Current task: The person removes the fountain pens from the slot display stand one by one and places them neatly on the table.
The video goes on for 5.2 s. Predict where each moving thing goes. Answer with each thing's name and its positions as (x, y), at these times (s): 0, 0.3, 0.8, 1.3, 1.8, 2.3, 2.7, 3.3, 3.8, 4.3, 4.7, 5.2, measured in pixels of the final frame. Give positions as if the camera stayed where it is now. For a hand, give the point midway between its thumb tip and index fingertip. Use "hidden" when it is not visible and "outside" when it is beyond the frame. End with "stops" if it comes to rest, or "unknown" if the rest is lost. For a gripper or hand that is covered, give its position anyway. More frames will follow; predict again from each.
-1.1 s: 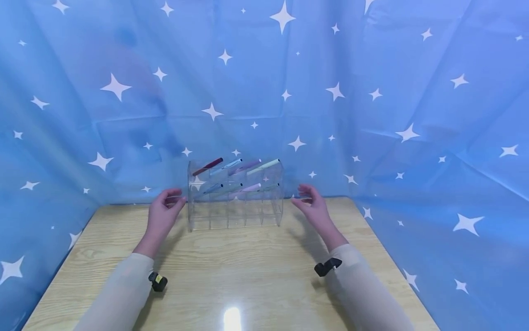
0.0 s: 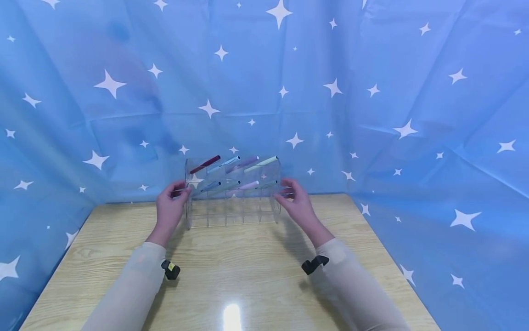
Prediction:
pale teal fountain pen: (261, 187) (261, 187) (261, 187) (259, 186) (266, 182) (277, 178) (279, 180) (269, 193) (250, 210) (232, 226) (218, 238) (207, 248)
right hand: (284, 188) (278, 186) (268, 187) (265, 186) (270, 181) (281, 177) (283, 178) (280, 182) (259, 196) (238, 211) (222, 225) (211, 236)

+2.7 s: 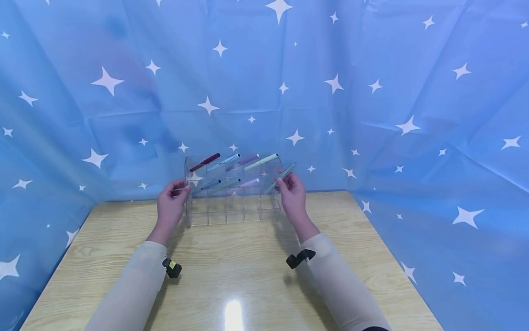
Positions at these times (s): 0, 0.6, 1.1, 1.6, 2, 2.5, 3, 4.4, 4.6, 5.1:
pale teal fountain pen: (279, 178) (269, 191) (250, 208) (232, 225) (218, 237) (208, 246) (206, 247) stops
right hand: (283, 176) (280, 180) (260, 194) (238, 210) (222, 223) (212, 234) (209, 236) (220, 224) (233, 212) (262, 186)

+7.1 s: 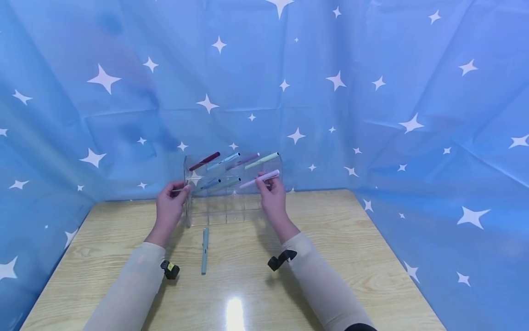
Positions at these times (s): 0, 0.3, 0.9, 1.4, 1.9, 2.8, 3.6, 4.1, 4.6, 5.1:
light lilac fountain pen: (260, 179) (260, 184) (253, 195) (247, 207) (236, 222) (221, 239) (211, 249) stops
right hand: (264, 177) (269, 176) (265, 183) (256, 195) (243, 209) (227, 225) (216, 236) stops

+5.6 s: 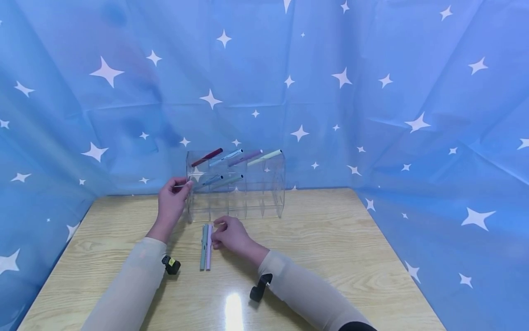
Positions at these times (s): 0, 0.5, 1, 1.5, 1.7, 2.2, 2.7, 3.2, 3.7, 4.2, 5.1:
sage green fountain pen: (228, 182) (228, 182) (228, 182) (228, 182) (227, 182) (225, 182) (237, 175) (251, 176) (241, 189) (238, 197) (229, 219)
right hand: (219, 230) (233, 206) (245, 182) (234, 180) (233, 181) (231, 180) (241, 174) (253, 176) (248, 185) (248, 183) (236, 206)

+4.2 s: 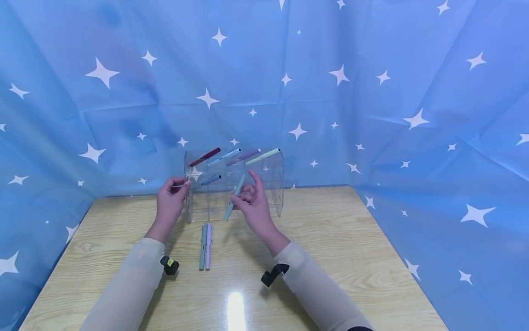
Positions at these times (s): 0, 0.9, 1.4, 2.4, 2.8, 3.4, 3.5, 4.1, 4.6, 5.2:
sage green fountain pen: (236, 197) (227, 219) (219, 239) (216, 245) stops
right hand: (246, 183) (234, 205) (224, 224) (219, 232) (218, 233) (218, 234) (218, 234) (220, 232) (227, 205) (222, 181)

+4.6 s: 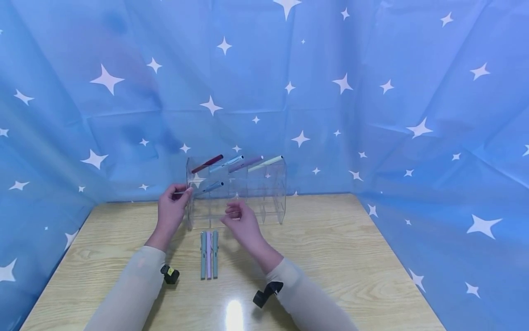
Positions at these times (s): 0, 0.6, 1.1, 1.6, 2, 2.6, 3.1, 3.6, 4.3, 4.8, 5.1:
blue fountain pen: (210, 189) (210, 189) (210, 188) (209, 189) (213, 184) (226, 186) (226, 200) (225, 213) (223, 235) (225, 241) (225, 246)
right hand: (229, 212) (224, 188) (214, 188) (212, 188) (215, 184) (232, 178) (232, 187) (232, 199) (231, 218) (232, 225) (231, 231)

